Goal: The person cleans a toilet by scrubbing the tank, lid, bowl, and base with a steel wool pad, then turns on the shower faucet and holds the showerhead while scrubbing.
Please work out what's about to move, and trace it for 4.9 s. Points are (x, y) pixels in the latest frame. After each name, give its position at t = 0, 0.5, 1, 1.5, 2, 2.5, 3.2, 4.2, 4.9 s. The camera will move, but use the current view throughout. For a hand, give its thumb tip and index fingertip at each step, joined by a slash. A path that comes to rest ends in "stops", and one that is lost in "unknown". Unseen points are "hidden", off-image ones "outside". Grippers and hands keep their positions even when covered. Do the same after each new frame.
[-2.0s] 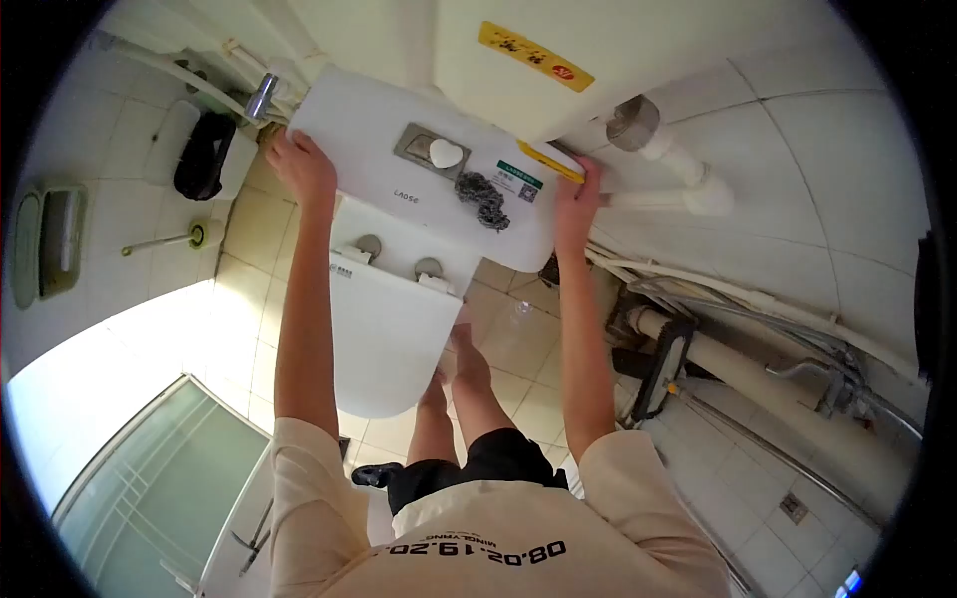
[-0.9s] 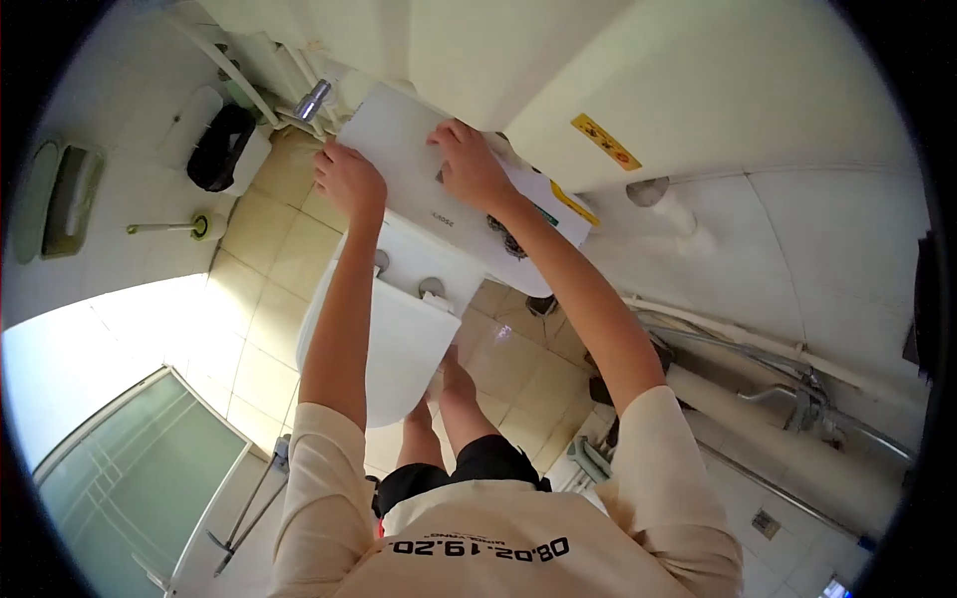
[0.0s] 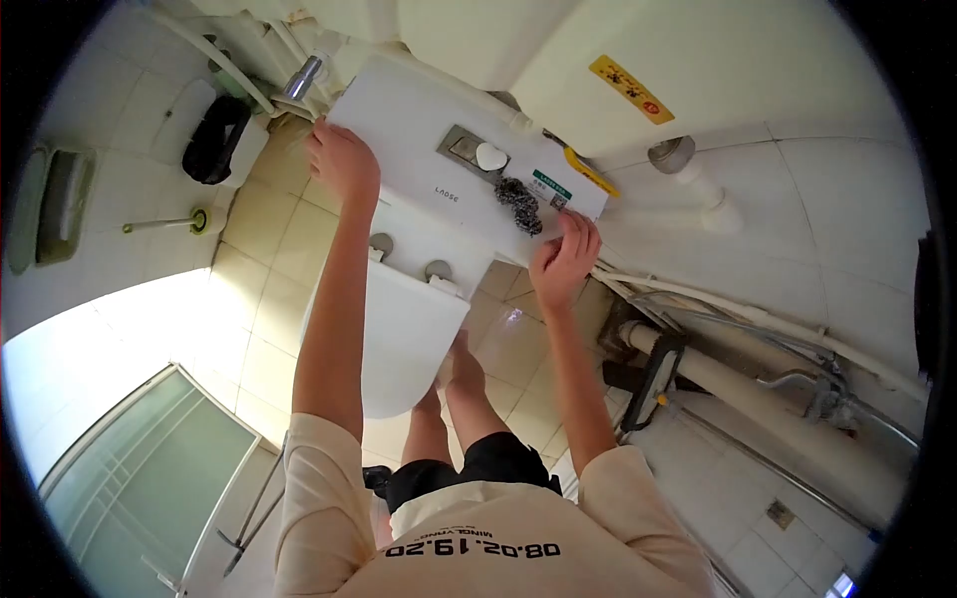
steel wool pad: (519, 205) (497, 185) (515, 159) (525, 159) (514, 146) (532, 155) (496, 136) (466, 123) (338, 97)
left hand: (336, 128)/(322, 120) (338, 127)/(323, 118) (331, 127)/(318, 119) (331, 130)/(320, 125) (334, 124)/(323, 109) (380, 120)/(382, 99) (376, 121)/(381, 103) (368, 127)/(373, 99) (345, 198)/(322, 186)
right hand: (555, 238)/(564, 215) (491, 204)/(501, 174) (525, 184)/(519, 158) (539, 187)/(523, 158) (527, 175)/(512, 149) (539, 185)/(531, 153) (510, 153)/(502, 141) (474, 121)/(465, 114) (346, 101)/(329, 93)

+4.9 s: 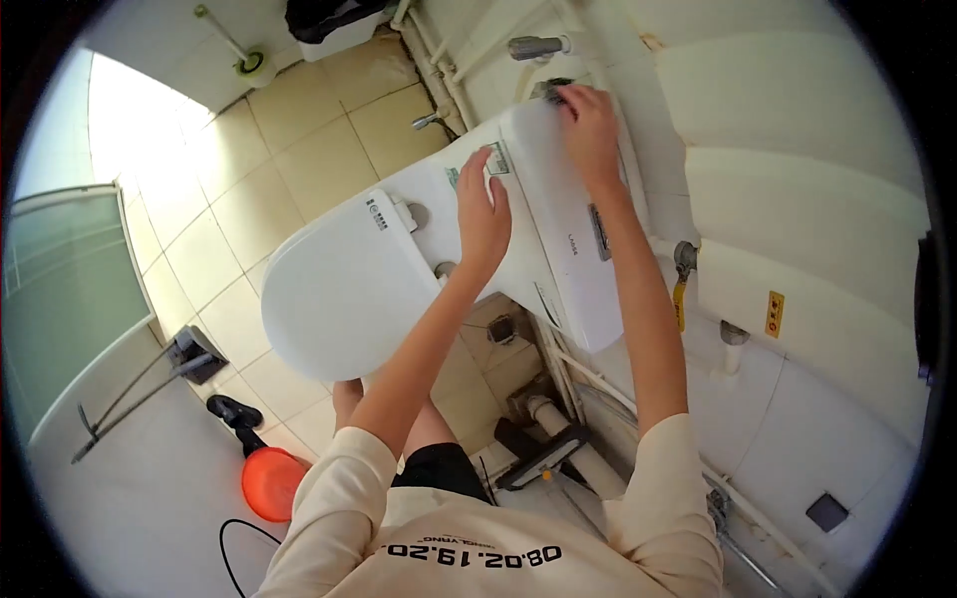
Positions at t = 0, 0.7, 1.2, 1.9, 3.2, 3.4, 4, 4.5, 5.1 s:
steel wool pad: (555, 93) (500, 129) (519, 233) (544, 279) (543, 103) (537, 104) (545, 99) (564, 248) (599, 284)
left hand: (499, 180)/(487, 150) (534, 285)/(525, 247) (486, 271)/(491, 249) (491, 310)/(501, 295) (498, 202)/(486, 152) (495, 185)/(488, 138) (498, 185)/(498, 144) (490, 280)/(498, 255) (536, 309)/(547, 279)
right hand: (566, 106)/(559, 87) (499, 149)/(492, 135) (533, 264)/(517, 240) (553, 308)/(535, 279) (528, 101)/(543, 95) (521, 100)/(536, 94) (527, 95)/(545, 92) (556, 254)/(564, 232) (590, 297)/(609, 281)

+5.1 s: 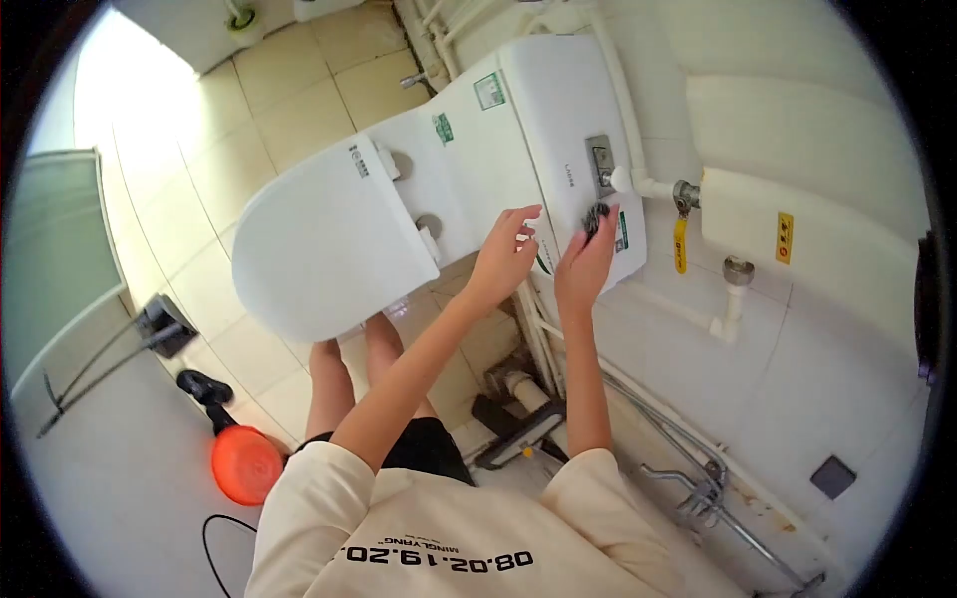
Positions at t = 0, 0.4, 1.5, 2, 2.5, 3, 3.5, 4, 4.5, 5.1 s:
steel wool pad: (595, 221) (613, 204) (587, 292) (581, 289) (605, 285) (613, 278) (597, 283) (626, 266) (629, 270) (636, 277)
left hand: (529, 243)/(541, 211) (563, 217)/(583, 183) (572, 290)/(608, 282) (570, 286)/(605, 276) (576, 296)/(609, 280) (589, 308)/(608, 280) (592, 303)/(606, 277) (586, 307)/(611, 294) (579, 302)/(606, 297) (582, 236)/(600, 221)
right hand: (585, 235)/(605, 218) (589, 227)/(617, 213) (578, 295)/(593, 286) (561, 292)/(583, 289) (593, 290)/(603, 282) (604, 279)/(621, 278) (590, 282)/(598, 283) (628, 266)/(629, 262) (623, 272)/(624, 268) (625, 283)/(634, 282)

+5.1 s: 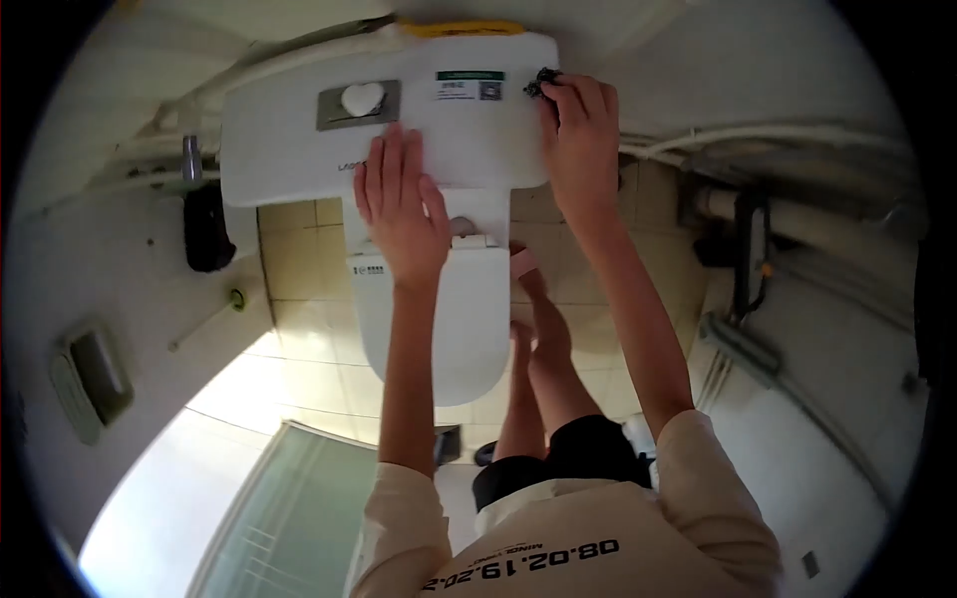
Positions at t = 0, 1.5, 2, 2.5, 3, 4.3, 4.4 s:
steel wool pad: (544, 85) (287, 140) (218, 203) (436, 202) (327, 208) (484, 192) (490, 185)
left hand: (425, 176)/(416, 137) (294, 188)/(253, 180) (319, 221)/(285, 218) (434, 282)/(426, 268) (430, 314)/(423, 302) (473, 283)/(469, 271) (476, 291)/(476, 275)
right hand: (548, 106)/(549, 93) (297, 139)/(292, 136) (216, 202)/(213, 200) (461, 216)/(438, 205) (353, 213)/(340, 207) (503, 209)/(492, 199) (504, 229)/(501, 221)

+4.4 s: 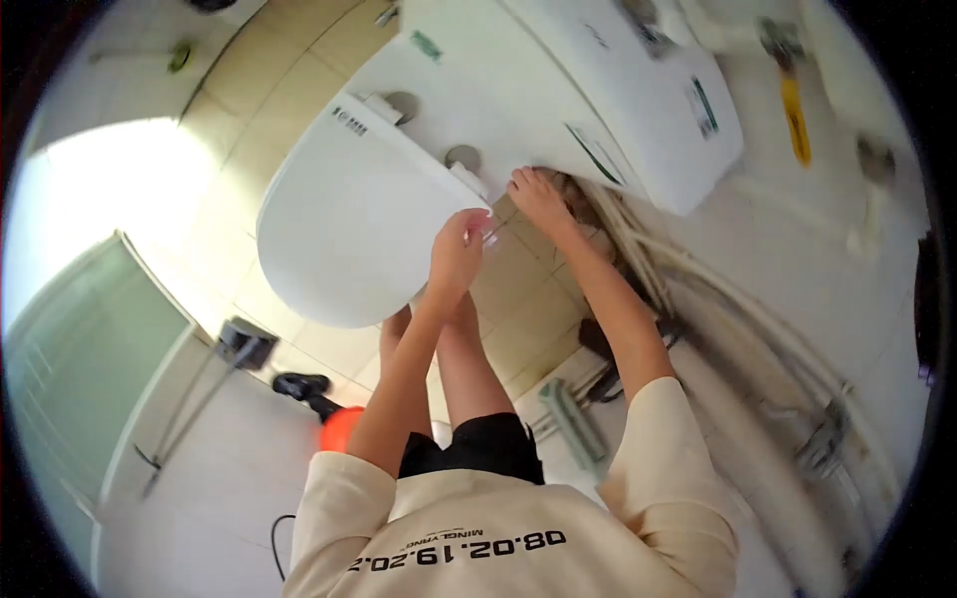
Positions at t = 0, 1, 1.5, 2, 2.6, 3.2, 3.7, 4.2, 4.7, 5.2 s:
steel wool pad: (538, 153) (711, 175) (664, 154) (587, 153) (617, 148) (647, 176) (556, 171) (489, 213) (224, 240) (232, 122)
left hand: (472, 231)/(483, 216) (695, 230)/(718, 214) (716, 209)/(726, 208) (715, 212)/(725, 203) (715, 205)/(723, 197) (711, 213)/(712, 203) (693, 210)/(709, 195) (439, 170)/(460, 142) (212, 225)/(216, 200) (219, 102)/(234, 86)
right hand: (515, 197)/(516, 188) (693, 182)/(713, 175) (649, 159)/(670, 154) (580, 157)/(596, 152) (605, 156)/(624, 147) (631, 181)/(650, 182) (553, 174)/(561, 170) (499, 220)/(489, 205) (227, 238)/(232, 230) (231, 125)/(245, 118)

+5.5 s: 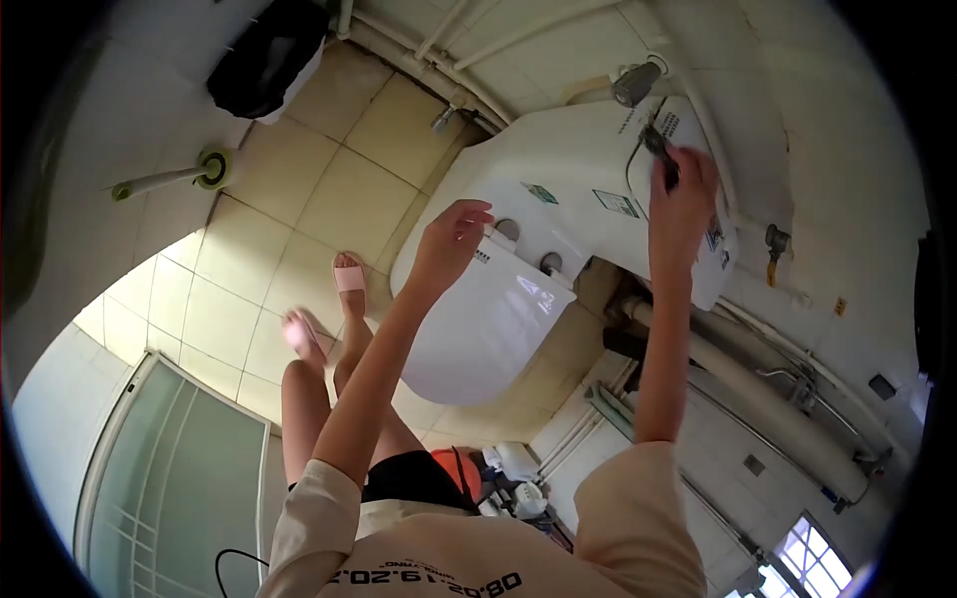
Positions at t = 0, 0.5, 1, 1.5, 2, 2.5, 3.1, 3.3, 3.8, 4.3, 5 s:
left hand: (479, 224)/(487, 209) (479, 216)/(487, 208) (438, 179)/(448, 173) (431, 165)/(438, 162) (442, 177)/(449, 173) (442, 184)/(448, 180) (421, 178)/(425, 176) (415, 174)/(417, 173) (400, 186)/(405, 182) (402, 190)/(406, 189) (410, 187)/(415, 186)
right hand: (664, 167)/(673, 153) (544, 153)/(544, 141) (503, 171)/(504, 165) (502, 155)/(504, 153) (499, 132)/(502, 134) (496, 136)/(501, 133) (501, 126)/(502, 127) (472, 175)/(473, 175) (475, 156)/(473, 156) (447, 195)/(448, 196) (483, 156)/(485, 158)

